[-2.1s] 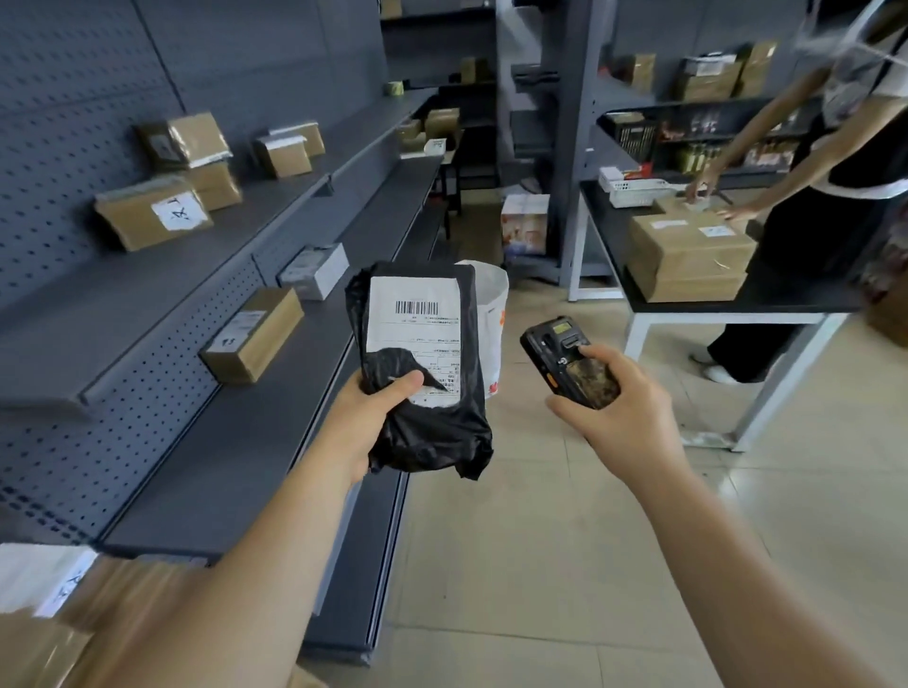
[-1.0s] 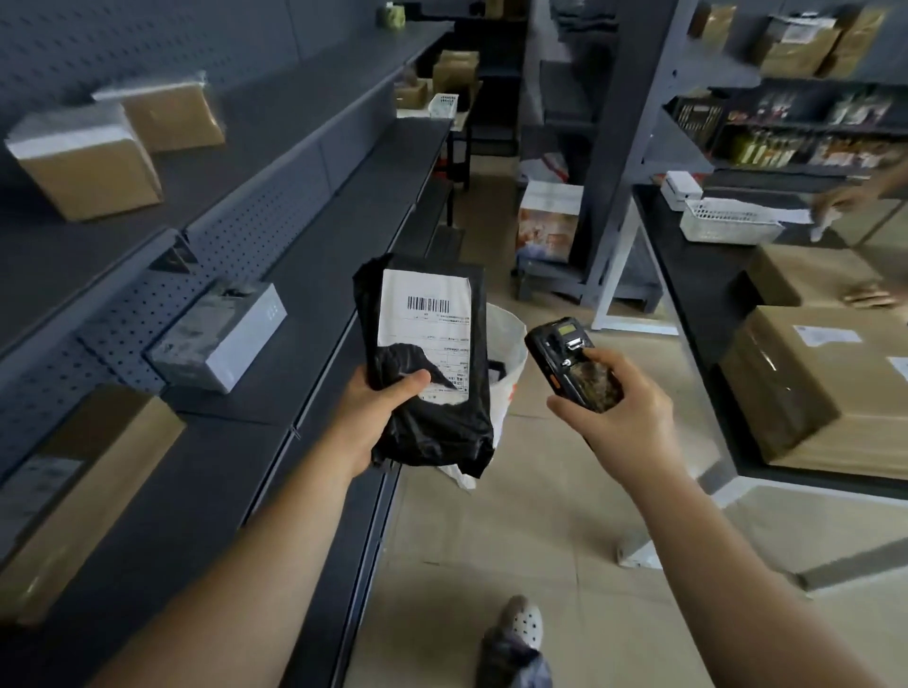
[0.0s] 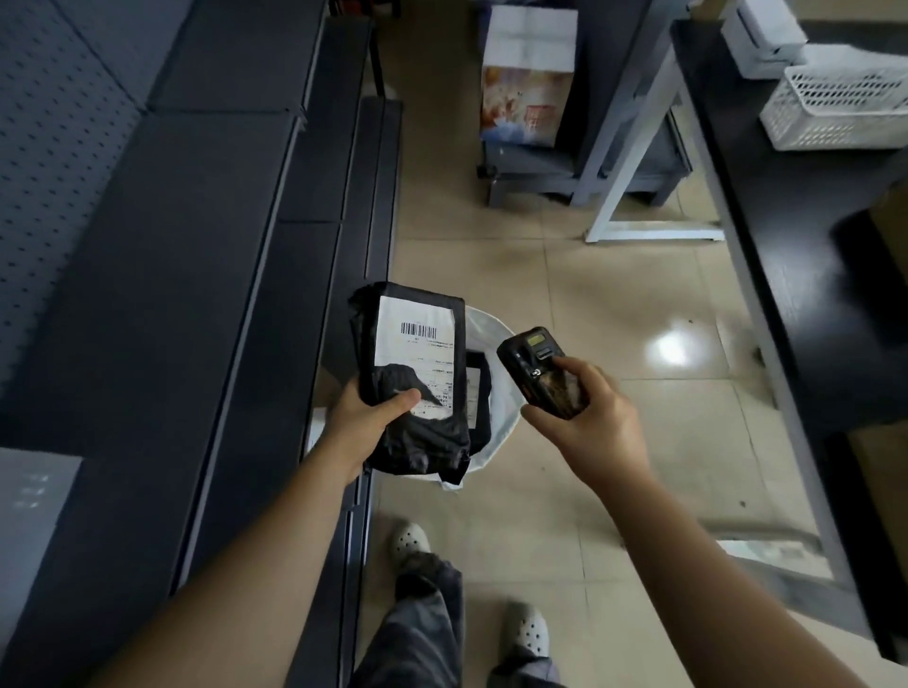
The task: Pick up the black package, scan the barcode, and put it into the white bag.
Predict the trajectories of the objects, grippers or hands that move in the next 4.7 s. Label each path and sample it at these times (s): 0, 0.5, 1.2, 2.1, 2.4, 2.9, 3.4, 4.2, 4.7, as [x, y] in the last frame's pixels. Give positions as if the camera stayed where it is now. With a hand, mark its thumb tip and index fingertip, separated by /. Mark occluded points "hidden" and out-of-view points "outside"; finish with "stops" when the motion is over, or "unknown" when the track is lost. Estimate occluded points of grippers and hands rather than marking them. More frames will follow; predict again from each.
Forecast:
black handheld barcode scanner: [542, 373] [499, 362] [490, 368] [475, 351] [445, 285] outside hidden hidden hidden
crumpled black package with label: [413, 380] [422, 386] [408, 387] [402, 396] [402, 396] [402, 396] hidden hidden hidden
left hand: [420, 392]/[398, 371] [428, 394]/[415, 383] [415, 391]/[392, 389] [411, 385]/[398, 367] [366, 360]/[341, 331] unknown
right hand: [527, 410]/[550, 360] [488, 388]/[506, 354] [481, 387]/[497, 356] [469, 380]/[477, 339] [445, 332]/[444, 268] outside unknown

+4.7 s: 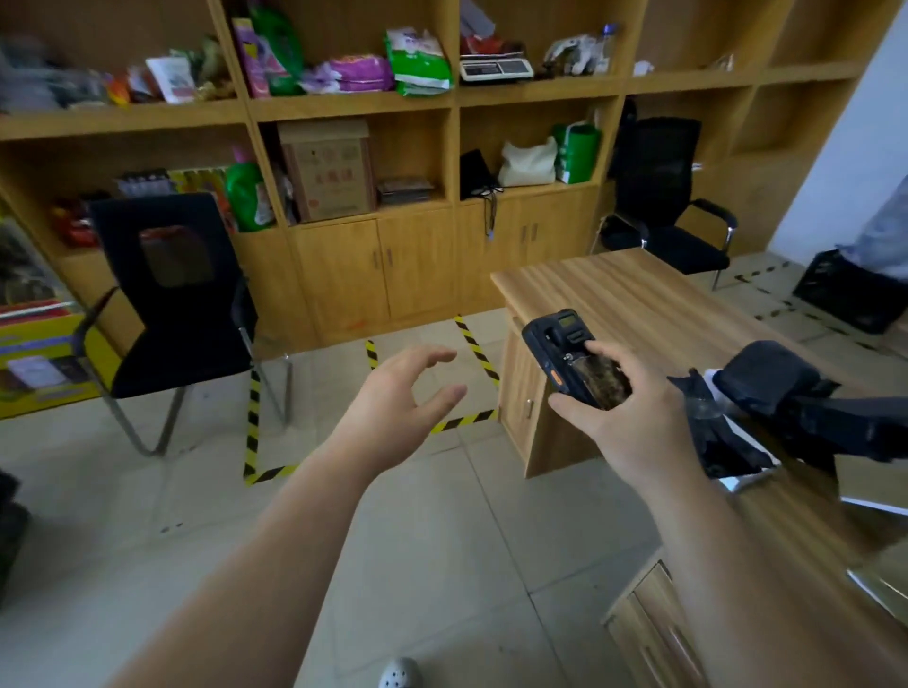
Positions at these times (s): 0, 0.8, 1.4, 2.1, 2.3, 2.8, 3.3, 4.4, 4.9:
black handheld barcode scanner: [575, 360] [815, 366] outside outside outside outside outside [802, 203] outside
long black package with label: [851, 423] [851, 423] [851, 423] [889, 422] [882, 396] [866, 396] [867, 290] [751, 190] [893, 294]
left hand: [462, 381]/[457, 351] [685, 326]/[696, 314] [846, 346]/[852, 335] [889, 420]/[891, 398] [851, 380]/[887, 374] [857, 410]/[856, 365] [837, 310]/[821, 284] [735, 200]/[728, 188] [843, 284]/[859, 282]
right hand: [551, 399]/[579, 344] [766, 378]/[829, 358] outside outside outside outside outside [771, 220]/[815, 198] [878, 319]/outside

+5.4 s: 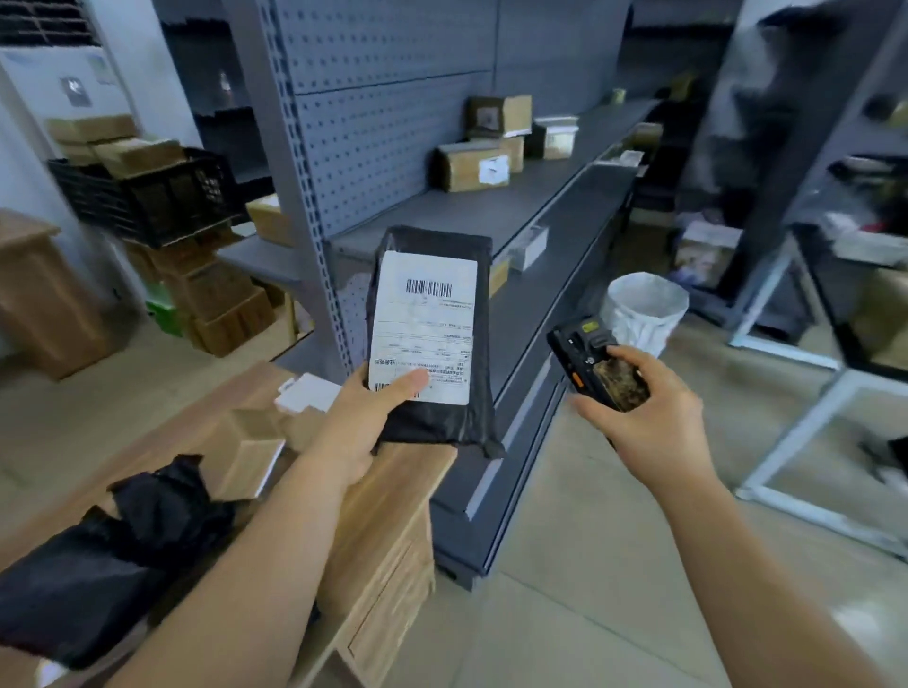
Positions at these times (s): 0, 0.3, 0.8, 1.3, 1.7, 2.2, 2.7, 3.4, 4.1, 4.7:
black handheld barcode scanner: [597, 363] [804, 409] [842, 344] [770, 255] [759, 239] [755, 232] [711, 248] [684, 295] [684, 296] [688, 226]
long black package with label: [430, 335] [661, 365] [729, 308] [683, 234] [688, 215] [700, 216] [668, 239] [645, 307] [648, 331] [679, 245]
left hand: [429, 373]/[418, 358] [643, 398]/[614, 381] [720, 329]/[694, 322] [677, 252]/[665, 250] [681, 233]/[671, 231] [694, 227]/[681, 229] [669, 244]/[654, 249] [645, 308]/[638, 309] [648, 330]/[640, 335] [661, 231]/[655, 228]
right hand: [571, 399]/[599, 350] [770, 443]/[807, 398] [811, 362]/[850, 336] [751, 270]/[777, 249] [745, 253]/[762, 235] [746, 243]/[758, 229] [704, 254]/[715, 247] [679, 299]/[687, 295] [679, 300]/[687, 295] [684, 233]/[690, 224]

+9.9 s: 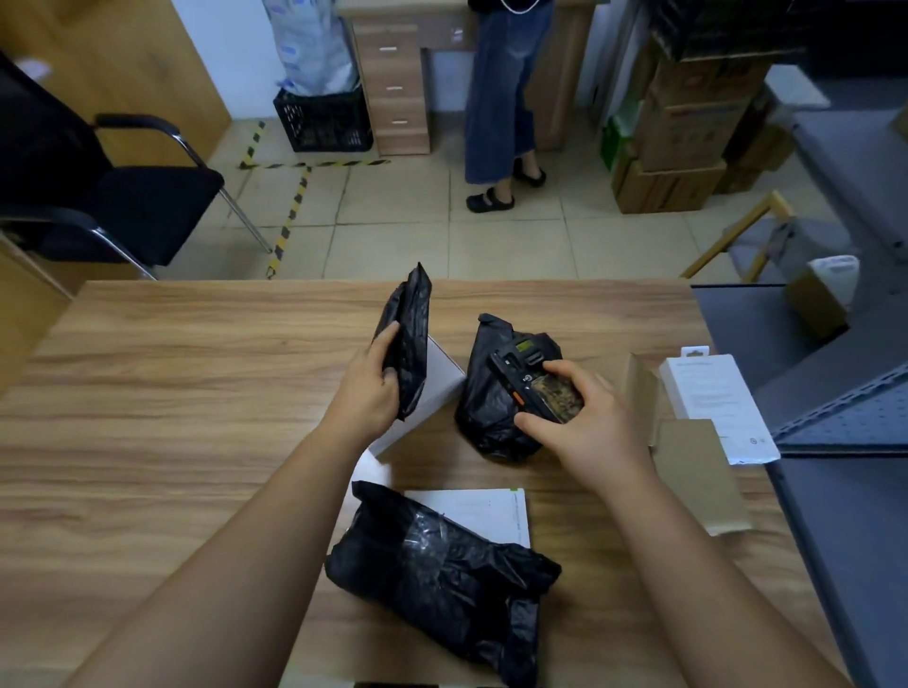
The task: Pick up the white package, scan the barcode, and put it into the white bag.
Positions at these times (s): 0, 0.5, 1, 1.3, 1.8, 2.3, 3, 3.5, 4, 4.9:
black handheld barcode scanner: [535, 379] [524, 380] [513, 296] [495, 270] [470, 271] [467, 266] [473, 386] hidden hidden hidden
flat squarish black package with label: [406, 340] [370, 349] [356, 275] [342, 224] [334, 225] [329, 253] [380, 278] [821, 560] hidden hidden
left hand: [387, 369]/[394, 325] [377, 381]/[349, 330] [371, 325]/[345, 276] [347, 298]/[317, 215] [317, 305]/[286, 210] [311, 270]/[288, 250] [353, 331]/[363, 286] [798, 653]/[829, 553] unknown
right hand: [518, 416]/[540, 363] [514, 415]/[530, 360] [504, 349]/[517, 277] [490, 330]/[498, 258] [462, 327]/[475, 258] [449, 322]/[471, 244] [421, 421]/[492, 365] unknown

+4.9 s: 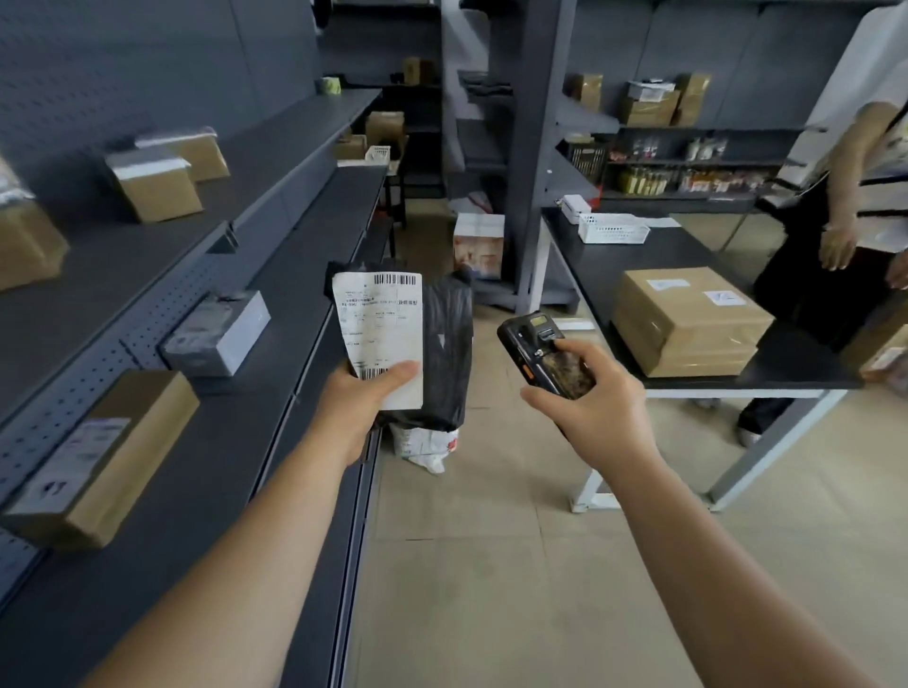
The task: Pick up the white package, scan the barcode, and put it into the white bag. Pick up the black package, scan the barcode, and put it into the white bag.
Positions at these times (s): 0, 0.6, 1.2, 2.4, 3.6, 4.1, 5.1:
black handheld barcode scanner: [546, 357] [484, 271] [474, 239] [450, 323] [444, 311] [422, 229] [345, 441]
flat squarish black package with label: [400, 346] [396, 271] [405, 244] [426, 384] hidden [434, 278] hidden
left hand: [416, 367]/[399, 349] [404, 288]/[396, 280] [411, 253]/[404, 252] [413, 366]/[422, 365] [426, 332]/[423, 332] [400, 241]/[390, 238] [404, 596]/[344, 638]
right hand: [524, 390]/[550, 342] [475, 292]/[486, 264] [467, 251]/[476, 235] [446, 329]/[453, 321] [440, 318]/[446, 309] [423, 241]/[422, 225] [394, 478]/[331, 439]

